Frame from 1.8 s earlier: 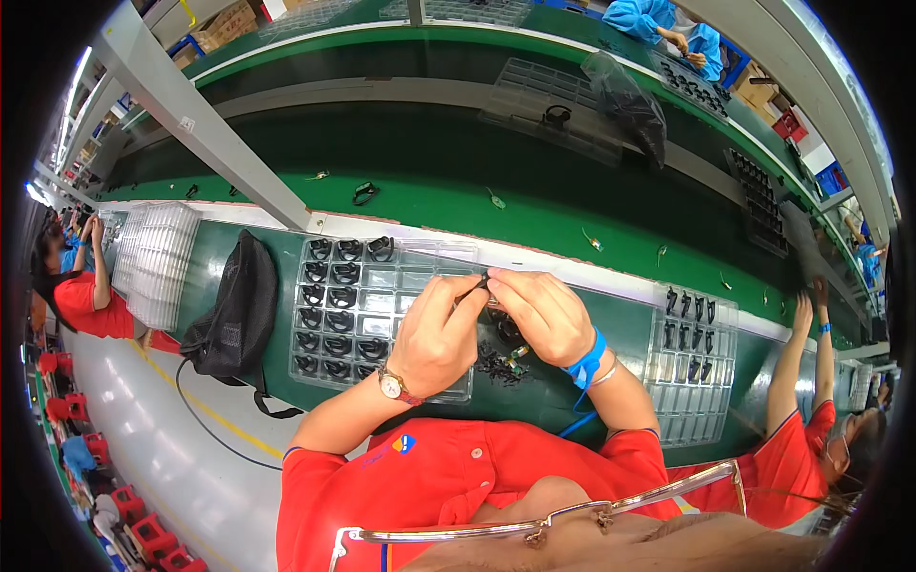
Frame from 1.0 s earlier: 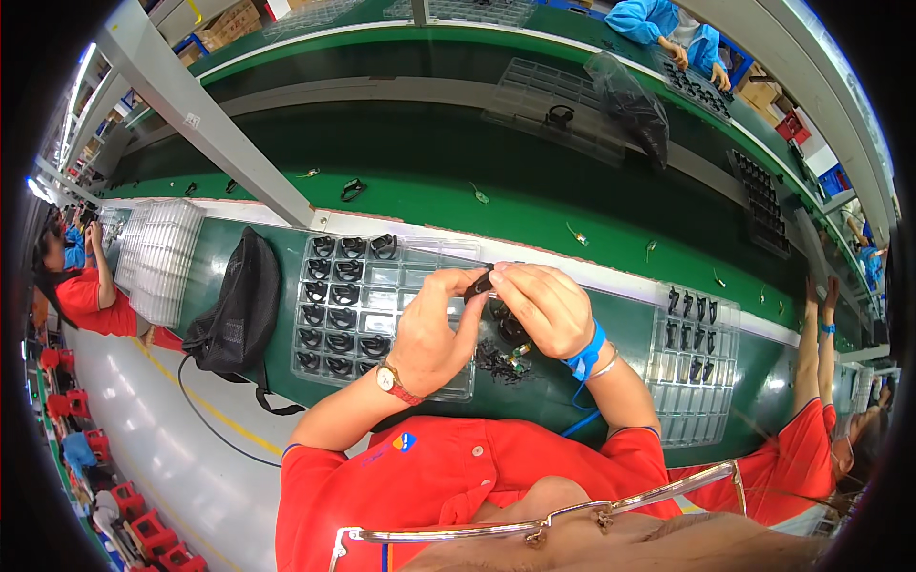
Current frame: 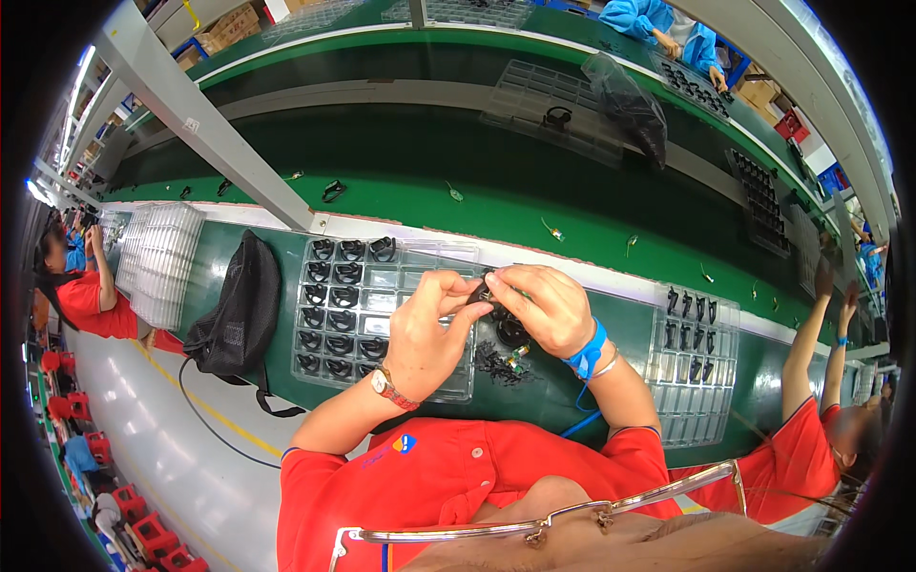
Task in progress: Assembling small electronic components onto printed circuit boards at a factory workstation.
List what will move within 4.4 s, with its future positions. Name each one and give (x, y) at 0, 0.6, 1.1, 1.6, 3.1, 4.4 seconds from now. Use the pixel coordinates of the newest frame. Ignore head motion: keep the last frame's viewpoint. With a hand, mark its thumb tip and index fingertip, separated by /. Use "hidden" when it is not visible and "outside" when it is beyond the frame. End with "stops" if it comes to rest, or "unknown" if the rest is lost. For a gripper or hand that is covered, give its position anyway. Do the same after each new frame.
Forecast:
black ear-hook earphone housing: (481, 290) (481, 292) (493, 298) (484, 297) (420, 208) (420, 208)
small green circuit board with wire: (454, 193) (454, 193) (454, 193) (454, 193) (489, 221) (460, 202)
small green circuit board with wire: (552, 230) (552, 230) (552, 230) (552, 230) (588, 231) (581, 288)
small green circuit board with wire: (631, 243) (631, 243) (631, 243) (631, 243) hidden (706, 259)
left hand: (480, 305)/(458, 286) (479, 300)/(460, 285) (479, 307)/(461, 297) (473, 307)/(440, 299) (478, 220)/(484, 214) (456, 206)/(457, 199)
right hand: (514, 308)/(496, 276) (512, 307)/(494, 275) (505, 298)/(499, 274) (492, 305)/(493, 279) (587, 244)/(587, 225) (705, 253)/(714, 254)

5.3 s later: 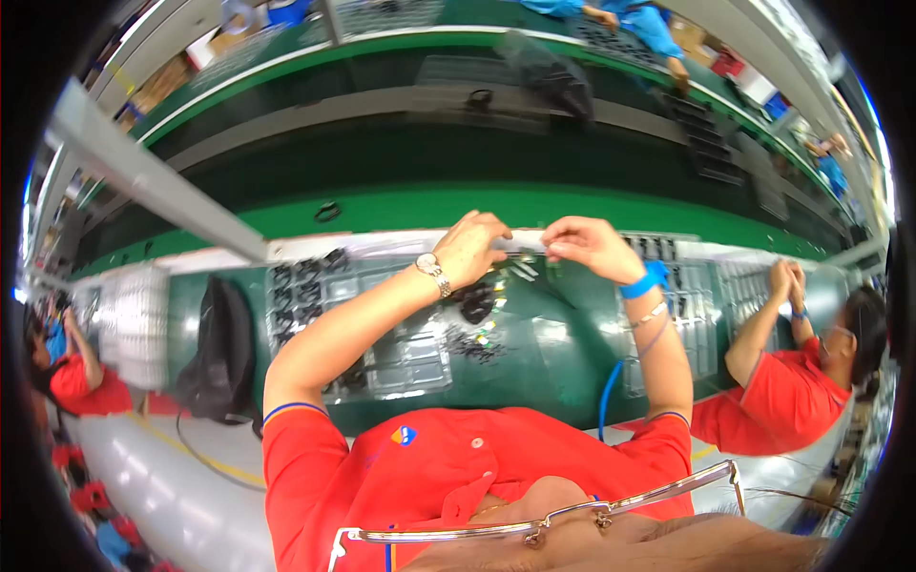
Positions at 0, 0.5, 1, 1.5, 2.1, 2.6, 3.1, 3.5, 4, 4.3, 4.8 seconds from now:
black ear-hook earphone housing: (350, 351) (350, 350) (347, 345) (435, 276) (434, 279) (437, 277) (456, 282) (450, 281) stops
small green circuit board with wire: (551, 262) (491, 252) (470, 261) (495, 295) (475, 293) (469, 290) (470, 289) (463, 287) (464, 285) (461, 286) (457, 285)
left hand: (501, 252)/(504, 239) (334, 363)/(332, 356) (335, 351)/(335, 344) (426, 297)/(434, 280) (426, 301)/(432, 280) (422, 302)/(433, 280) (437, 311)/(448, 288) stops
right hand: (553, 247)/(544, 239) (492, 242)/(477, 242) (473, 267)/(465, 250) (488, 305)/(495, 287) (475, 302)/(479, 288) (472, 300)/(477, 288) (470, 296)/(473, 279) (464, 298)/(466, 279) (477, 294)/(470, 279) (472, 301)/(463, 274) (475, 302)/(458, 279)

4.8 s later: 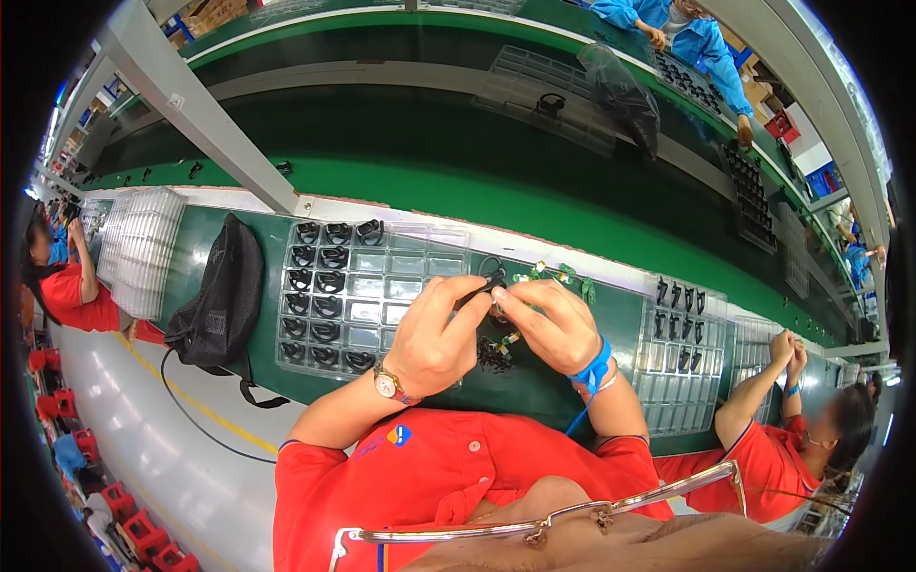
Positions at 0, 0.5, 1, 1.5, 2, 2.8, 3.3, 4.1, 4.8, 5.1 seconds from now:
black ear-hook earphone housing: (487, 287) (492, 288) (487, 284) (486, 286) (483, 288) (489, 286) (488, 284) (497, 298) (459, 288) (468, 290)
small green circuit board with wire: (497, 296) (494, 301) (491, 296) (490, 292) (493, 289) (496, 288) (495, 285) (488, 284) stops
left hand: (466, 311)/(486, 292) (467, 310)/(482, 299) (475, 301)/(472, 286) (481, 303)/(472, 297) (477, 301)/(459, 301) (485, 299)/(469, 300) (482, 298)/(469, 304) (480, 313)/(447, 316) (461, 285)/(432, 277) (468, 286)/(440, 276)
right hand: (510, 317)/(502, 291) (517, 310)/(510, 290) (509, 301)/(506, 283) (511, 302)/(506, 283) (513, 305)/(505, 284) (516, 305)/(509, 283) (514, 310)/(507, 284) (502, 313)/(506, 283) (567, 280)/(579, 277) (562, 315)/(576, 303)

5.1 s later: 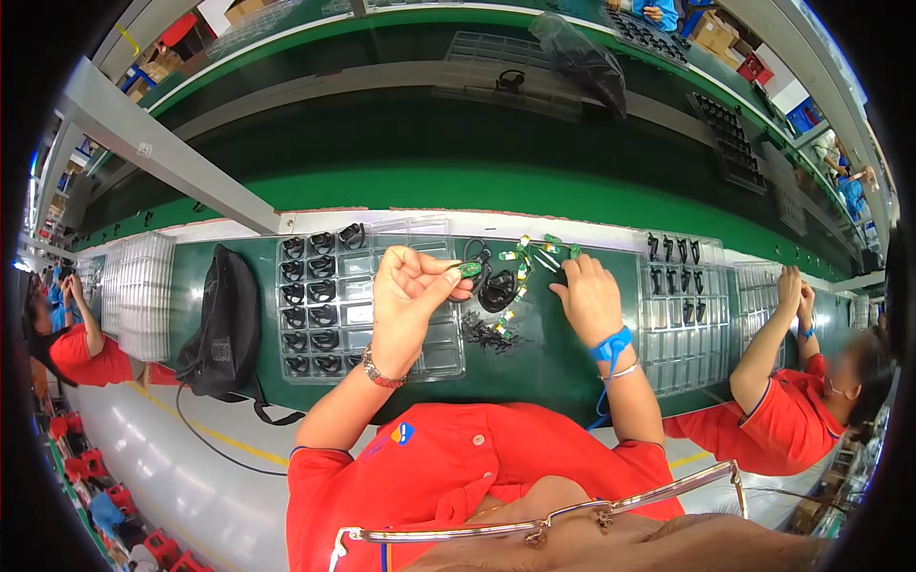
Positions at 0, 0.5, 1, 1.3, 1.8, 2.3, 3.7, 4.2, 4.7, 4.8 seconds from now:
black ear-hook earphone housing: (452, 276) (455, 276) (456, 278) (466, 279) (468, 298) (471, 294) (370, 160) stops
black ear-hook earphone housing: (360, 363) (360, 363) (360, 363) (360, 363) (360, 363) (360, 363) (357, 361) (368, 331) (458, 264) (461, 264)
small green circuit board with wire: (552, 239) (552, 239) (552, 239) (552, 239) (552, 239) (552, 239) (556, 234) (537, 244) (510, 285) (507, 288)
small green circuit board with wire: (469, 269) (473, 267) (475, 268) (484, 276) (486, 293) (488, 293) hidden hidden hidden hidden
black tweezers with white tips: (561, 272) (561, 287) (507, 288) (510, 294) (517, 315) (509, 332) (564, 309) (564, 309) hidden hidden
left hand: (450, 272)/(422, 266) (456, 270)/(428, 264) (460, 272)/(430, 267) (465, 277)/(432, 267) (466, 291)/(427, 275) (469, 293)/(435, 281) (348, 369)/(348, 355) (356, 335)/(358, 319) (450, 278)/(456, 270) (450, 286)/(457, 274)
right hand: (555, 286)/(568, 273) (561, 298)/(562, 276) (540, 311)/(514, 274) (539, 316)/(513, 277) (501, 300)/(496, 275) (491, 304)/(488, 283) (561, 248)/(563, 240) (529, 265)/(524, 254) (511, 297)/(525, 282) (506, 301)/(519, 287)

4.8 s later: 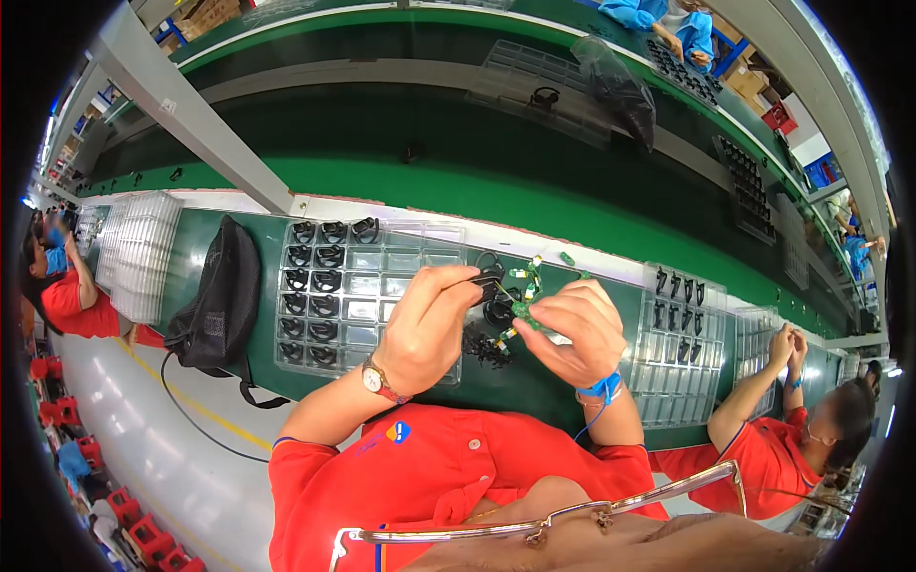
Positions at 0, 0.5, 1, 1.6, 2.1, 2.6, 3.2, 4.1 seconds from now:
black ear-hook earphone housing: (484, 280) (485, 283) (487, 282) (509, 291) (495, 287) (497, 288) (502, 289) (514, 307)
small green circuit board with wire: (521, 309) (515, 310) (515, 307) (519, 300) (507, 295) hidden hidden hidden
left hand: (463, 297)/(474, 288) (465, 300)/(479, 295) (462, 299)/(479, 294) (484, 316)/(497, 299) (477, 310)/(494, 291) (478, 309)/(496, 291) (486, 306)/(483, 290) (489, 316)/(472, 320)
right hand: (517, 320)/(534, 310) (511, 320)/(529, 309) (513, 319)/(527, 311) (513, 308)/(523, 299) (514, 310)/(508, 290) (515, 314)/(507, 292) (519, 310)/(512, 289) (521, 305)/(523, 284)

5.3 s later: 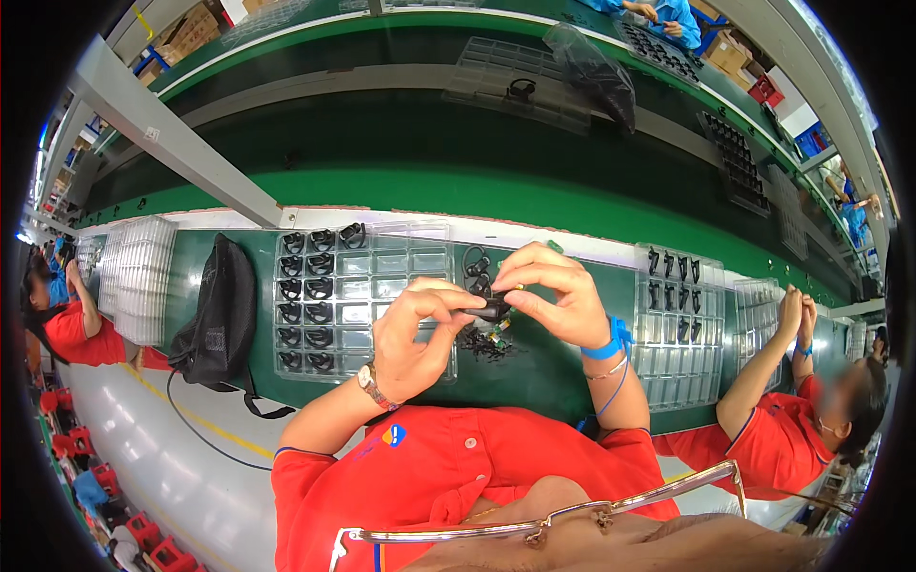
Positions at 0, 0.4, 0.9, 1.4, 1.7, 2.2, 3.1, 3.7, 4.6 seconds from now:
black ear-hook earphone housing: (490, 307) (487, 324) (485, 320) (468, 317) (469, 314) (447, 314) (457, 315) (468, 317) (477, 303)
left hand: (461, 313)/(441, 312) (461, 322)/(452, 325) (462, 322)/(435, 311) (455, 317)/(427, 295) (453, 315)/(423, 292) (440, 316)/(413, 292) (455, 318)/(427, 292) (449, 314)/(419, 296) (457, 311)/(456, 271)
right hand: (507, 295)/(503, 281) (504, 319)/(499, 314) (502, 316)/(492, 304) (493, 315)/(494, 305) (494, 311)/(496, 299) (509, 296)/(525, 275) (557, 264)/(567, 254) (477, 340)/(500, 308) (487, 311)/(490, 291)

